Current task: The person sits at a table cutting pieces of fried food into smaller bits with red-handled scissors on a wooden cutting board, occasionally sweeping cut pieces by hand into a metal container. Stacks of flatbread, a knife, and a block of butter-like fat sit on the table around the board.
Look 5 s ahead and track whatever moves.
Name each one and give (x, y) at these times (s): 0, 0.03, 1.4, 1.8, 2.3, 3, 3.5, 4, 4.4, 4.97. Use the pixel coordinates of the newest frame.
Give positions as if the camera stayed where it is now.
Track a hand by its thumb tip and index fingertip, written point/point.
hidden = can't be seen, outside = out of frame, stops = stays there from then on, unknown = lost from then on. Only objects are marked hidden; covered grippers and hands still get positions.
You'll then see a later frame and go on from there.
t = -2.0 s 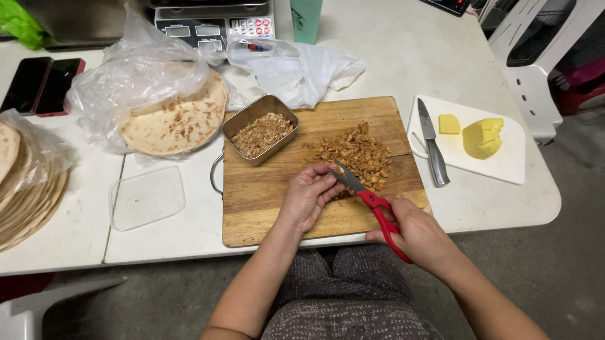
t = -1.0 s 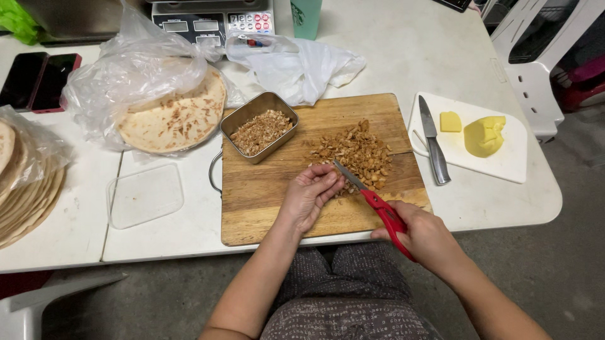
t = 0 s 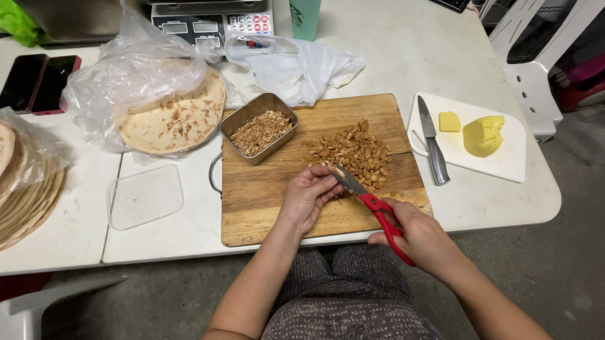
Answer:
red-handled scissors: (372, 202) (372, 202) (375, 202) (376, 203) (372, 204) (373, 207) (373, 210) (403, 203) (381, 204) (375, 206)
left hand: (333, 178)/(331, 171) (333, 178)/(331, 171) (334, 177)/(330, 172) (333, 176)/(328, 172) (333, 178)/(328, 174) (331, 180)/(325, 176) (329, 181)/(324, 176) (347, 178)/(359, 168) (336, 176)/(340, 174) (335, 180)/(340, 180)
right hand: (368, 241)/(383, 200) (369, 240)/(384, 201) (372, 241)/(388, 203) (373, 239)/(388, 210) (370, 237)/(386, 213) (374, 243)/(388, 220) (371, 246)/(384, 220) (397, 234)/(409, 216) (375, 240)/(393, 201) (370, 243)/(383, 210)

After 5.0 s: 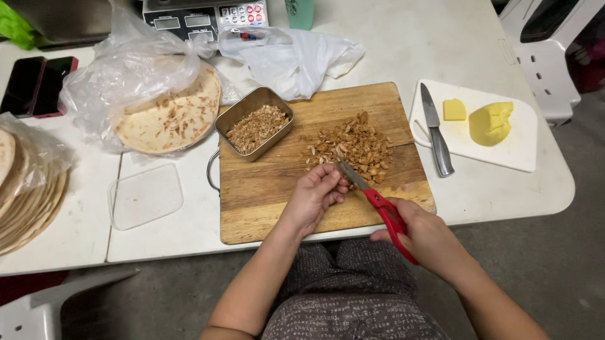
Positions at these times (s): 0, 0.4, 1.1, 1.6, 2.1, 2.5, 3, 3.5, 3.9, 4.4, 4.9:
red-handled scissors: (377, 199) (375, 199) (380, 201) (375, 201) (374, 201) (374, 201) (376, 202) (389, 204) (391, 200) (380, 187) (376, 190)
left hand: (336, 173)/(341, 173) (336, 175)/(340, 175) (335, 174)/(337, 170) (337, 172)/(338, 170) (335, 173)/(337, 171) (333, 172)/(337, 170) (336, 174)/(340, 172) (354, 114)/(359, 113) (350, 108)/(351, 103) (342, 164)/(344, 158) (341, 167)/(342, 163)
right hand: (372, 237)/(386, 203) (372, 235)/(388, 209) (373, 239)/(389, 202) (368, 237)/(385, 207) (371, 237)/(386, 208) (368, 239)/(385, 200) (371, 238)/(388, 214) (385, 234)/(388, 219) (386, 231)/(393, 218) (371, 224)/(394, 187) (370, 226)/(391, 197)

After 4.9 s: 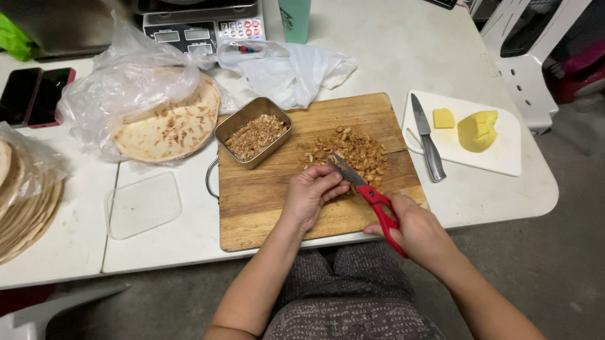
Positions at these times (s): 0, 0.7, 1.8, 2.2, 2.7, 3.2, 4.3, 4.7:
red-handled scissors: (372, 195) (370, 196) (370, 199) (374, 198) (377, 196) (377, 196) (374, 210) (372, 208)
small piece of fried food: (335, 164) (335, 168) (335, 170) (343, 171) (343, 169) (345, 169) (338, 180) (335, 182)
right hand: (366, 231)/(386, 203) (366, 230)/(385, 205) (367, 233)/(383, 204) (370, 235)/(384, 196) (374, 230)/(395, 214) (371, 229)/(391, 204) (370, 247)/(385, 210) (371, 245)/(387, 218)

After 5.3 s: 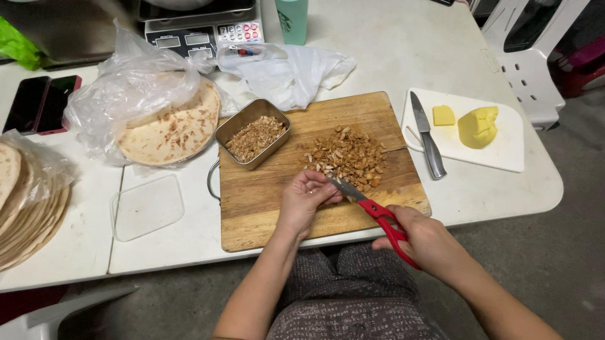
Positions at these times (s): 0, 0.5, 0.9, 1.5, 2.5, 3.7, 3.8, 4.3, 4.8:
red-handled scissors: (374, 210) (375, 209) (375, 208) (387, 205) (375, 201) (375, 211) (374, 211) (391, 196) (404, 195)
left hand: (332, 184)/(326, 179) (326, 180)/(315, 174) (331, 181)/(317, 176) (327, 131)/(335, 125) (339, 177)/(343, 173) (336, 184)/(339, 184) (333, 185)/(338, 185) (323, 184)/(327, 178) (334, 191)/(336, 184)
right hand: (374, 249)/(388, 216) (375, 248)/(386, 206) (375, 243)/(390, 217) (384, 237)/(394, 219) (370, 235)/(387, 201) (371, 248)/(381, 208) (371, 246)/(384, 213) (405, 228)/(414, 188) (417, 226)/(427, 188)

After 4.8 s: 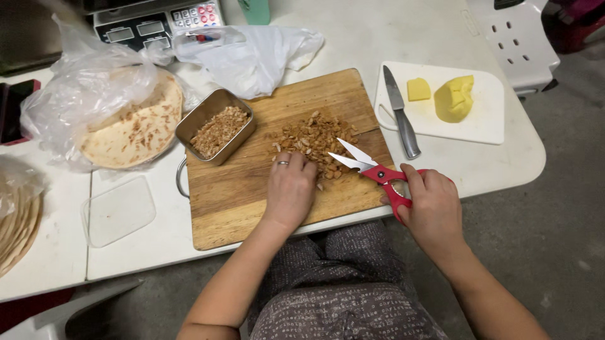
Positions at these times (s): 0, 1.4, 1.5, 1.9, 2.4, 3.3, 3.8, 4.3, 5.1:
red-handled scissors: (381, 175) (356, 186) (356, 186) (369, 188) (370, 184) (355, 182) (354, 183) stops
left hand: (310, 177)/(311, 169) (317, 170)/(321, 165) (317, 170)/(318, 168) (310, 185)/(322, 176) (305, 173)/(313, 163) (313, 163)/(313, 152) (312, 163)/(310, 156) stops
right hand: (397, 205)/(404, 166) (354, 221)/(371, 181) (354, 220)/(369, 184) (370, 222)/(383, 187) (369, 217)/(386, 184) (352, 219)/(372, 173) (352, 217)/(368, 181) stops

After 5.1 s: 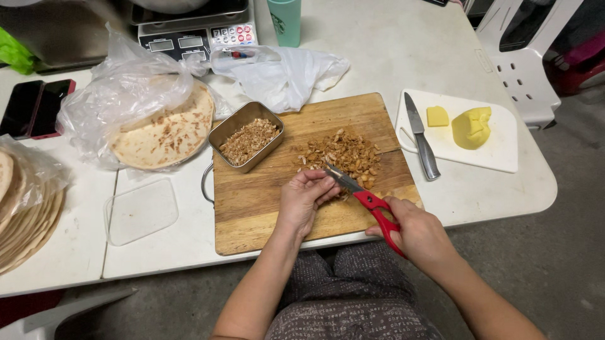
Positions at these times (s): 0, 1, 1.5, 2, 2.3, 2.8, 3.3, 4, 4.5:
red-handled scissors: (369, 200) (373, 202) (372, 204) (369, 206) (369, 206) (403, 198) (404, 203) (421, 199) (419, 199)
left hand: (329, 179)/(327, 174) (326, 179)/(327, 172) (326, 181)/(324, 177) (325, 182)/(324, 176) (326, 180)/(324, 176) (347, 183)/(351, 174) (341, 183)/(348, 173) (345, 176)/(361, 164) (351, 177)/(357, 172)
right hand: (367, 232)/(385, 201) (368, 237)/(387, 197) (369, 236)/(386, 209) (366, 241)/(384, 201) (367, 238)/(382, 214) (394, 230)/(414, 208) (410, 235)/(424, 195) (430, 232)/(445, 195) (407, 231)/(426, 204)

